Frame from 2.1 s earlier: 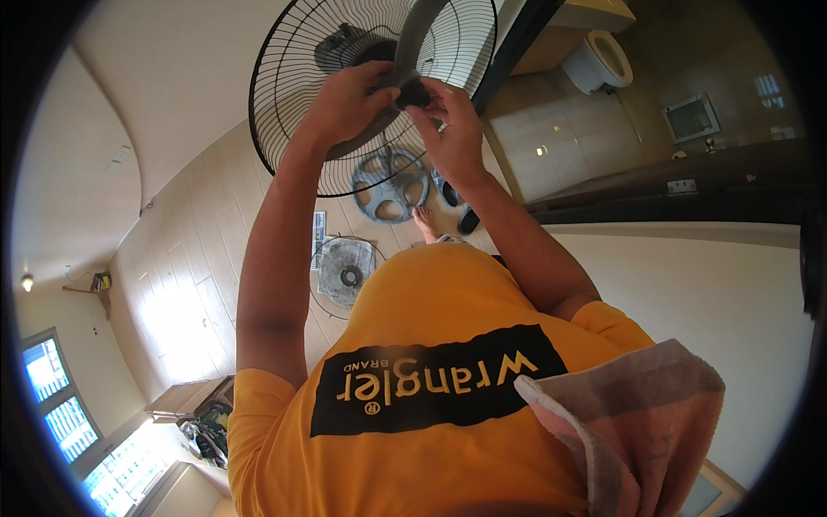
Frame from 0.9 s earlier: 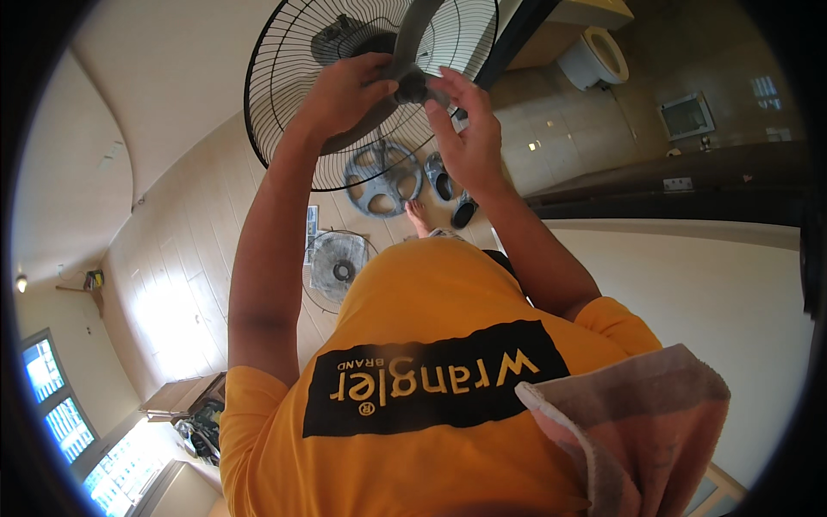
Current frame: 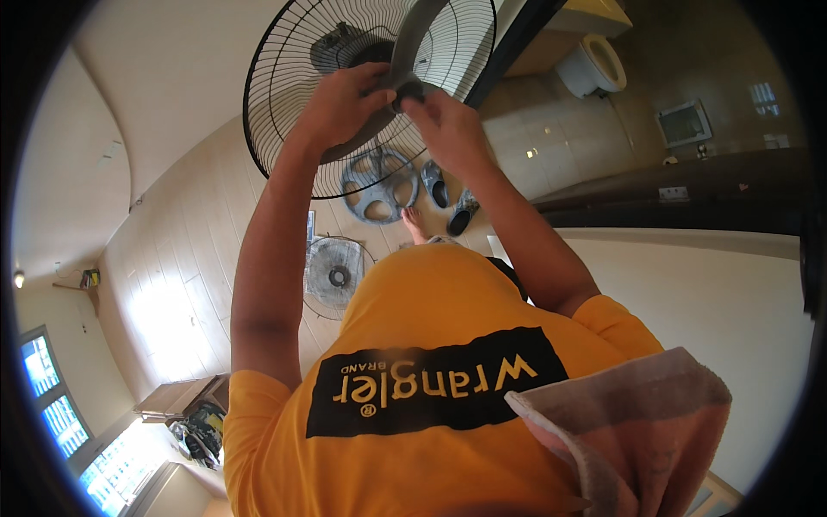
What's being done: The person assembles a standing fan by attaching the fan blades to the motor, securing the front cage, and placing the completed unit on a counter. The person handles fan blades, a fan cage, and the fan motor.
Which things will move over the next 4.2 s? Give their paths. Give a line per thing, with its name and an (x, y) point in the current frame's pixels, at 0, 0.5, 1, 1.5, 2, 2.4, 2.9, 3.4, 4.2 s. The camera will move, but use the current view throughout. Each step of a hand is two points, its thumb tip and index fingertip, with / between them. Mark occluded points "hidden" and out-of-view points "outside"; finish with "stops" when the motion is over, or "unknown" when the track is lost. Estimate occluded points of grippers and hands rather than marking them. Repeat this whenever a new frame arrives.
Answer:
left hand: (390, 95)/(386, 69) (392, 95)/(388, 69) (391, 95)/(387, 70) (391, 95)/(390, 67) (391, 94)/(392, 66) (391, 92)/(391, 66) (336, 260)/(345, 237) (372, 332)/(370, 345) (354, 304)/(348, 301)
right hand: (407, 106)/(424, 110) (409, 109)/(424, 122) (402, 98)/(418, 117) (411, 88)/(410, 122) (402, 100)/(420, 113) (401, 104)/(423, 106) (460, 214)/(461, 206) (451, 317)/(448, 296) (452, 323)/(451, 310)

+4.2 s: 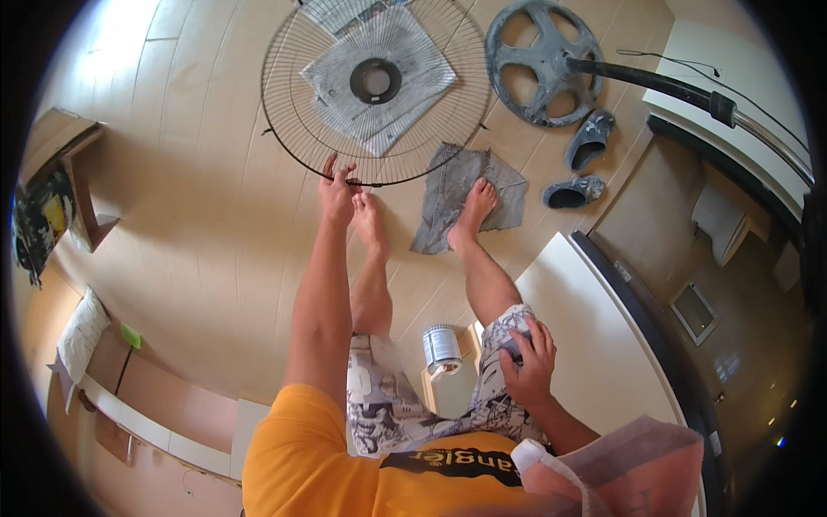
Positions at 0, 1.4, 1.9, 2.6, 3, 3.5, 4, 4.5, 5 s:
front wire fan cage: (375, 81) outside hidden hidden hidden hidden hidden hidden hidden
right hand: (504, 354)/(513, 332) outside unknown

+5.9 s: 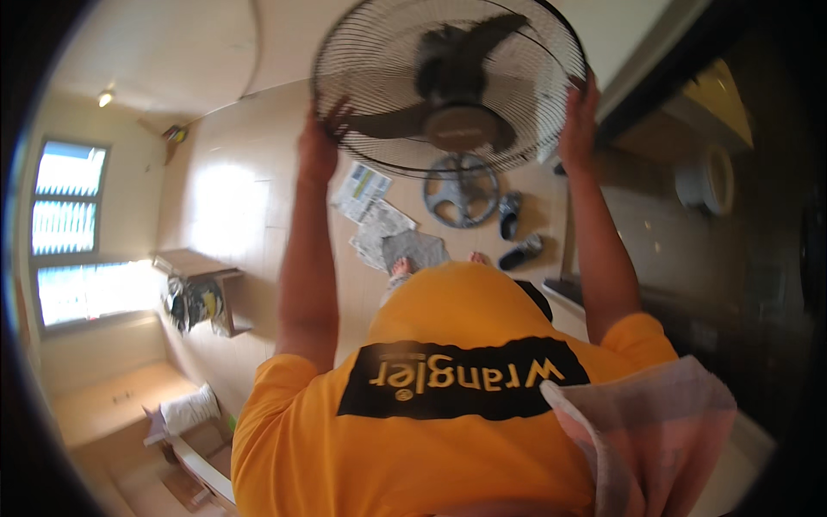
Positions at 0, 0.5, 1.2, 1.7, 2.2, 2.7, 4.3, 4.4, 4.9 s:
front wire fan cage: (455, 103) (443, 104) (431, 102) (439, 106) (442, 118) (435, 118) (440, 125) (442, 126) (463, 122)
left hand: (308, 105)/(321, 90) (296, 40)/(257, 11) (442, 26)/outside (466, 14)/outside (457, 7)/outside (432, 30)/outside (406, 79)/(355, 8) (411, 78)/(357, 6) (431, 53)/outside
right hand: (569, 88)/(589, 69) (552, 165)/(536, 167) (537, 151)/(515, 139) (543, 152)/(518, 143) (533, 158)/(523, 155) (526, 156)/(519, 153) (526, 158)/(522, 148) (525, 158)/(520, 149) (533, 153)/(530, 140)

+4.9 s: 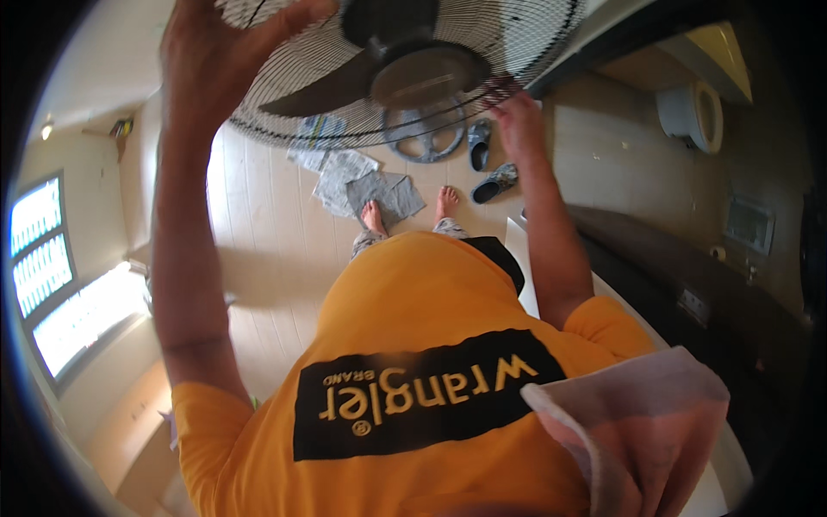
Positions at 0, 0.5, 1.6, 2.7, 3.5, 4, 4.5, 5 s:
front wire fan cage: (413, 62) (417, 70) (452, 96) (540, 44) (510, 32) (476, 29) (431, 34) (413, 42)
left hand: outside (366, 149)/(367, 141) (363, 167)/(362, 149) (403, 120)/(425, 104) (428, 126)/(408, 102) (354, 115)/(378, 103) (363, 119)/(373, 106) (357, 117)/(366, 107)
right hand: (503, 92)/(499, 76) outside outside unknown

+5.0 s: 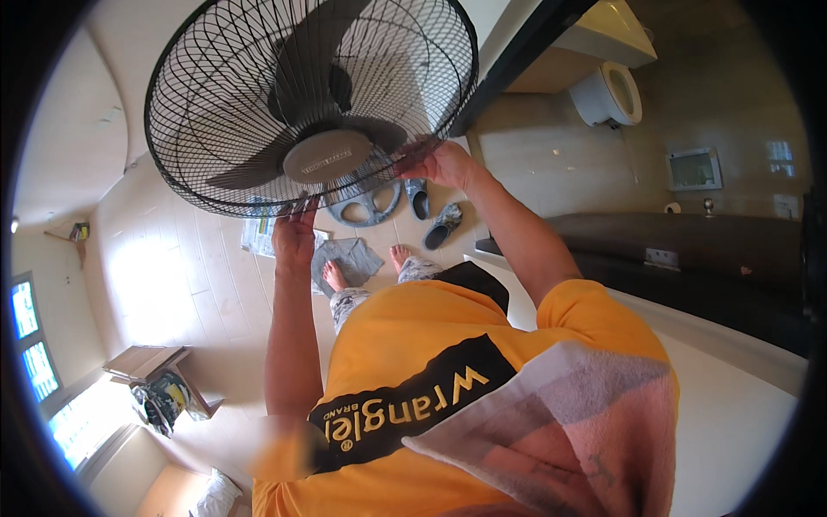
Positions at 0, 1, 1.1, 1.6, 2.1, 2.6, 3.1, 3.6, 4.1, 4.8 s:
front wire fan cage: (320, 127) (329, 107) (331, 106) (311, 115) (317, 117) (310, 115) (319, 111) (317, 113) (314, 123) (349, 106)
left hand: (288, 207)/(294, 196) (256, 211)/(260, 197) (217, 215)/(215, 197) (176, 202)/(183, 183) (165, 185)/(186, 182) (166, 186)/(179, 172) (143, 211)/(142, 196) (176, 192)/(177, 172) (181, 201)/(179, 179) (304, 212)/(294, 197)
right hand: (420, 137)/(399, 152) (471, 105)/(460, 89) (472, 98)/(475, 76) outside (457, 2)/(439, 21) (463, 3)/(448, 21) (468, 1)/(449, 24) (471, 18)/(455, 19) (461, 39)/(452, 20) (475, 74)/(470, 48)

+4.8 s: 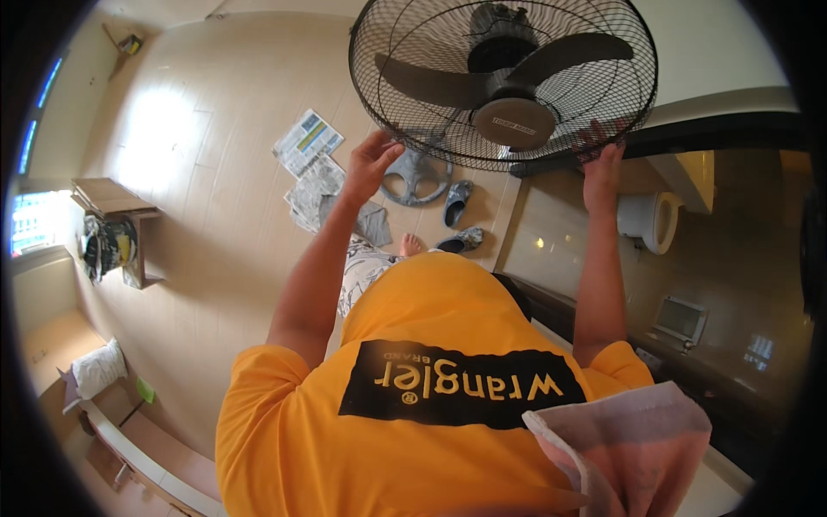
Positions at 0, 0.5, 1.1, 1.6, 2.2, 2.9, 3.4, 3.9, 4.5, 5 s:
front wire fan cage: (509, 94) (516, 106) (505, 131) (461, 118) (474, 101) (484, 108) (516, 123) (508, 135) (502, 116) (521, 200)
black standing fan: (503, 61) (503, 61) (503, 61) (503, 61) (518, 79) (533, 86) (525, 85) (516, 89) (502, 72) (545, 145)
left hand: (400, 148)/(393, 131) (401, 141)/(408, 133) (399, 143)/(408, 135) (349, 144)/(361, 132) outside (611, 84)/(640, 32) (548, 27)/(545, 22) (535, 29)/(544, 31) (494, 6)/(510, 9) (518, 74)/(534, 69)
right hand: (616, 144)/(614, 123) (636, 80)/(657, 28) (658, 75)/(680, 57) (638, 136)/(681, 112) (517, 167)/(506, 153) (518, 178)/(520, 158) (495, 258)/(497, 253) (420, 342)/(420, 340) (429, 318)/(427, 315) (417, 319)/(411, 317)

